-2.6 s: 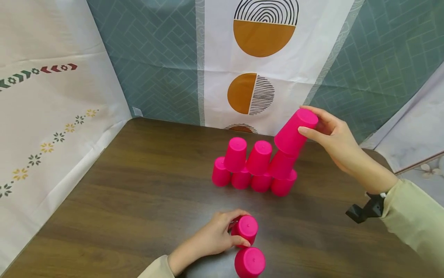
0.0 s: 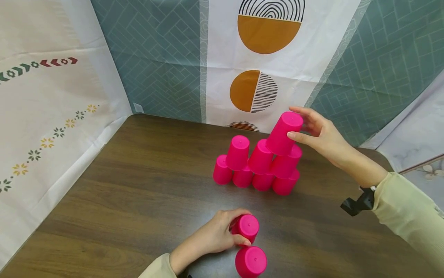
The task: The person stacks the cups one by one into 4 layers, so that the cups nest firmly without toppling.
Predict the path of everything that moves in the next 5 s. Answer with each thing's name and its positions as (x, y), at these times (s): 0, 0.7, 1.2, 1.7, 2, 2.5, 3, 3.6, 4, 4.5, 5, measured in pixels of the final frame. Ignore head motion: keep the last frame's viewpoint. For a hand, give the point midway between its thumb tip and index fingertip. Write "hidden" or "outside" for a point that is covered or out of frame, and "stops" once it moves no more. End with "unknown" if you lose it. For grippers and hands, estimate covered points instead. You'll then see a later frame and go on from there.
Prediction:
pink plastic cup: (245, 229) (244, 230) (234, 201) (225, 168) (230, 148) (243, 123) (254, 126) (258, 129) stops
left hand: (251, 233) (250, 233) (239, 199) (224, 166) (227, 140) (239, 113) (253, 117) (259, 121) stops
right hand: (288, 121) (320, 155) (305, 206) (266, 245) (256, 257) (248, 262) (253, 263) unknown

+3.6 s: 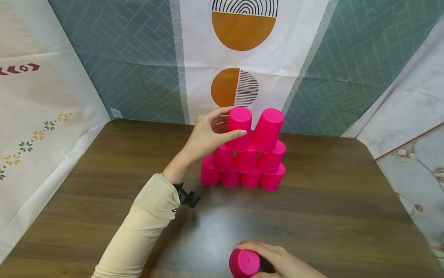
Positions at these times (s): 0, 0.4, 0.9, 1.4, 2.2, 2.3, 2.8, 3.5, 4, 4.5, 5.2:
pink plastic cup: (244, 263) (244, 263) (244, 263) (244, 263) (244, 263) (244, 262) (275, 214) (290, 114) (281, 85) (266, 91) (263, 91)

